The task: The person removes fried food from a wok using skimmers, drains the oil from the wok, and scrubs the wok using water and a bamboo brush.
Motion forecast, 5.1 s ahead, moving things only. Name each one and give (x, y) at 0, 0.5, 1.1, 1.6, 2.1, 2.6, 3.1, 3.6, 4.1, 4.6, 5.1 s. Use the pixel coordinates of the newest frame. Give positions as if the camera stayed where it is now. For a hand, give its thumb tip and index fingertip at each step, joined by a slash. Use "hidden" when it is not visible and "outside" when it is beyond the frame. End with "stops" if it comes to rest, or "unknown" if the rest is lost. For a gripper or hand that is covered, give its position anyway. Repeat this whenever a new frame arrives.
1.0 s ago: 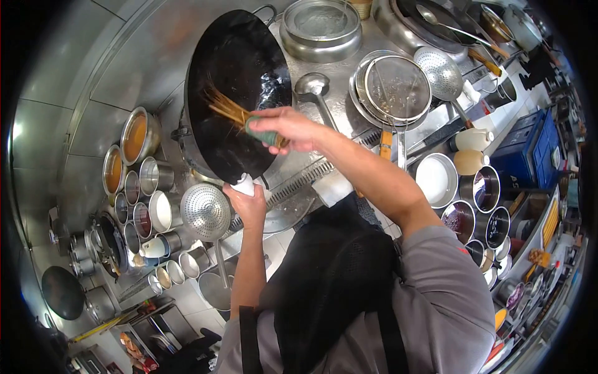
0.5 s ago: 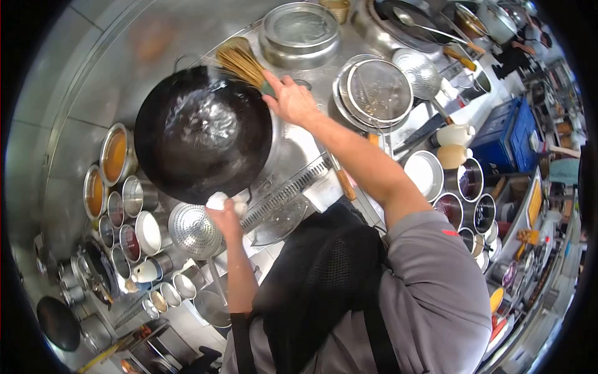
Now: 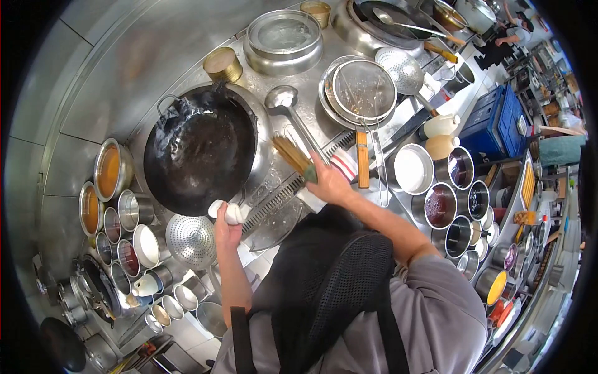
black wok: (200, 150) (198, 154) (223, 129) (200, 151) stops
bamboo wok brush: (296, 159) (298, 155) (218, 131) (172, 14) (189, 146) (188, 54) (238, 70) (298, 178) stops
white cloth: (227, 211) (230, 218) (234, 220) (226, 213) (227, 210) (235, 212) (224, 242) (235, 262) stops
long steel ladle with wooden handle: (307, 140) (307, 140) (307, 140) (307, 140) (307, 140) (307, 140) (307, 140) (307, 140) (311, 141) (215, 97) (109, 190)
left hand: (224, 203)/(225, 202) (230, 213)/(226, 209) (237, 219)/(216, 216) (221, 208)/(216, 204) (216, 203)/(215, 203) (224, 203)/(223, 205) (216, 237)/(213, 234) (238, 262)/(228, 260) (240, 269)/(226, 274) (251, 293)/(248, 294) (252, 312)/(256, 311)
right hand: (312, 186)/(316, 153) (316, 185)/(317, 156) (224, 166)/(220, 137) (182, 54)/(186, 25) (200, 164)/(190, 145) (182, 98)/(191, 73) (248, 108)/(255, 84) (305, 170)/(310, 149) (314, 155)/(317, 134) (224, 114)/(223, 86) (128, 201)/(123, 180)

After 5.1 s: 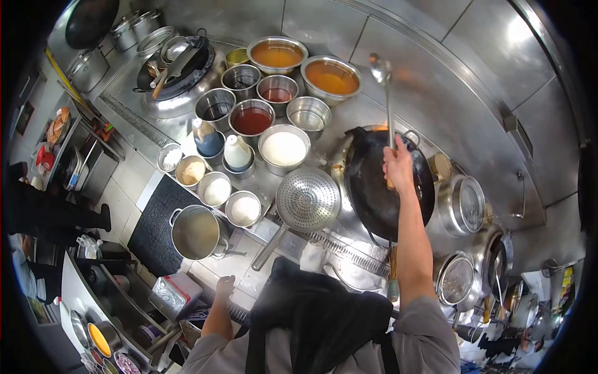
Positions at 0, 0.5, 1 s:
long steel ladle with wooden handle: (390, 122) (347, 102) (429, 226)
left hand: (234, 276)/(231, 277) (240, 283)/(240, 284) (250, 280)/(246, 278)
right hand: (387, 150)/(397, 137) (356, 120)/(360, 111) (424, 261)/(431, 248)

